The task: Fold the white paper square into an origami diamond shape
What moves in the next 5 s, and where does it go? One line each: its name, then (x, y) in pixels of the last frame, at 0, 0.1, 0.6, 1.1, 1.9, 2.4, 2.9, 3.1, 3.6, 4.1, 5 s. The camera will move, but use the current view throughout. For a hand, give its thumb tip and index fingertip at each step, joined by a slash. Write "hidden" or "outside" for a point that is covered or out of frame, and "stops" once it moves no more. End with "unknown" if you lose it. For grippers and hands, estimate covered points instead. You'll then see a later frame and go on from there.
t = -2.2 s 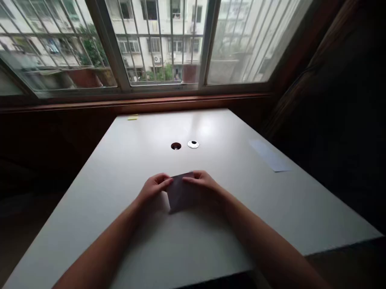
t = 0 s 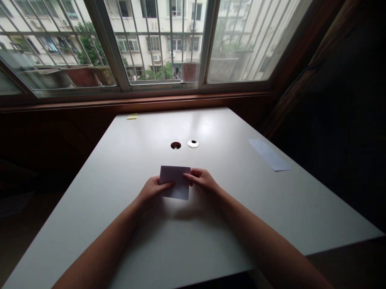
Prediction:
folded white paper square: (175, 182) (177, 185) (180, 178) (184, 172) (172, 172) (177, 164) (180, 163) (174, 172) (174, 183) (175, 194) (179, 173)
left hand: (174, 184)/(175, 182) (175, 185)/(175, 185) (173, 180)/(174, 184) (168, 174)/(168, 180) (179, 186)/(182, 185) (174, 180)/(174, 184) (167, 173)/(169, 180) (168, 174)/(169, 176) (166, 176)/(167, 180) (172, 180)/(172, 184) (167, 174)/(166, 176)
right hand: (185, 176)/(188, 182) (184, 179)/(183, 179) (189, 172)/(188, 175) (192, 167)/(194, 173) (186, 174)/(185, 179) (188, 170)/(189, 177) (189, 169)/(189, 175) (184, 176)/(185, 181) (182, 182)/(183, 187) (183, 177)/(184, 182) (191, 166)/(190, 168)

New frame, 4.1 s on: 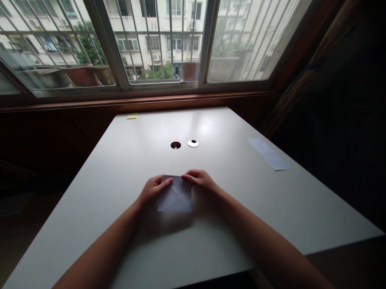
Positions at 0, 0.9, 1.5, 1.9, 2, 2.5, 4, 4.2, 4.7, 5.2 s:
folded white paper square: (176, 193) (179, 173) (178, 172) stops
left hand: (172, 180)/(172, 184) (167, 173)/(167, 175) (163, 171)/(161, 169) (164, 172)/(165, 166) (166, 174)/(166, 164) (169, 177)/(167, 163) (168, 175)/(166, 163) (169, 176)/(169, 166) (166, 174)/(164, 162) (159, 180)/(170, 169)
right hand: (183, 176)/(184, 181) (192, 166)/(190, 168) (192, 166)/(190, 167) (193, 166)/(190, 165) (192, 166)/(190, 162) (192, 166)/(189, 162) (193, 172)/(189, 171) (192, 172)/(188, 171) (192, 168)/(190, 159) (193, 167)/(188, 164)

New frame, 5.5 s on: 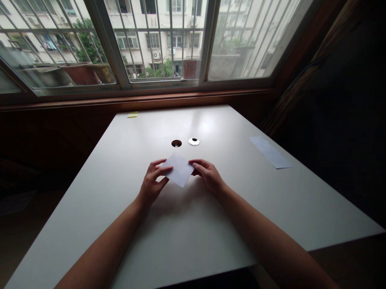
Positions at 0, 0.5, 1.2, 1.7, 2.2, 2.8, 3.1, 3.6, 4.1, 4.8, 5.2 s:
folded white paper square: (178, 169) (176, 167) (180, 179) (176, 194) (178, 185) (176, 182) (170, 174) (171, 174) (174, 171) (173, 173) (171, 175)
left hand: (169, 176)/(174, 169) (165, 171)/(167, 173) (174, 180)/(172, 170) (175, 181)/(174, 177) (167, 171)/(166, 178) (163, 168)/(163, 176) (155, 164)/(157, 165) (157, 164)/(159, 165) (159, 164)/(164, 164) (167, 172)/(166, 163) (166, 175)/(165, 164)
right hand: (194, 164)/(190, 163) (193, 166)/(190, 166) (186, 174)/(188, 178) (181, 185)/(191, 188) (187, 171)/(189, 177) (189, 168)/(188, 171) (189, 169)/(185, 163) (188, 174)/(183, 171) (190, 169)/(187, 168) (189, 174)/(185, 170) (190, 173)/(185, 164)

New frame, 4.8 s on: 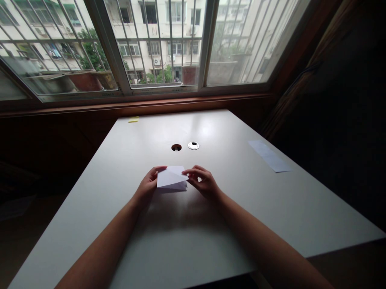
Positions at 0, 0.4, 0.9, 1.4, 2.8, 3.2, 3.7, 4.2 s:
folded white paper square: (172, 177) (170, 179) (175, 183) (179, 177) (180, 198) (173, 191) (174, 182) (180, 179)
left hand: (166, 176)/(166, 168) (165, 179)/(164, 168) (166, 183)/(170, 179) (170, 180)/(170, 174) (171, 181)/(172, 186) (162, 175)/(164, 179) (161, 172)/(164, 175) (165, 178)/(169, 173)
right hand: (188, 178)/(183, 174) (188, 177)/(184, 168) (188, 175)/(185, 166) (190, 174)/(190, 161) (182, 183)/(183, 183) (187, 176)/(188, 179) (184, 180)/(184, 179) (189, 171)/(190, 177)

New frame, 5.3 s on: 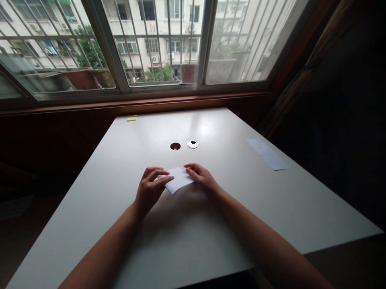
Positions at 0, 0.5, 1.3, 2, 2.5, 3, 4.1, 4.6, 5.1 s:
folded white paper square: (178, 179) (173, 178) (174, 171) (176, 173) (173, 170) (169, 166) (176, 179) (177, 176) (178, 176)
left hand: (168, 181)/(174, 177) (168, 182)/(174, 176) (168, 181)/(172, 177) (171, 185)/(178, 181) (165, 179)/(169, 175) (158, 174)/(161, 170) (169, 185)/(177, 182) stops
right hand: (188, 170)/(185, 168) (178, 191)/(175, 183) (183, 179)/(180, 176) (182, 185)/(178, 183) (187, 179)/(184, 178) (193, 172)/(191, 165) (184, 184)/(178, 181) (187, 177)/(182, 175) (185, 183)/(180, 180)

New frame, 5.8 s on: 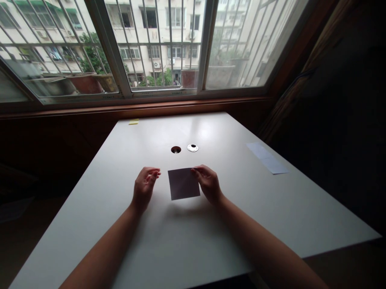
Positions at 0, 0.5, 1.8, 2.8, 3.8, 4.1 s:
folded white paper square: (184, 183) (182, 179) (179, 174) stops
left hand: (156, 174)/(159, 171) (173, 184)/(165, 164) (168, 177)/(164, 164) (167, 178)/(164, 165) (164, 177)/(168, 168) (172, 187)/(175, 180)
right hand: (194, 172)/(194, 172) (194, 169)/(193, 164) (193, 169)/(192, 161) (193, 171)/(191, 160) (192, 171)/(189, 168) (191, 173)/(187, 168)

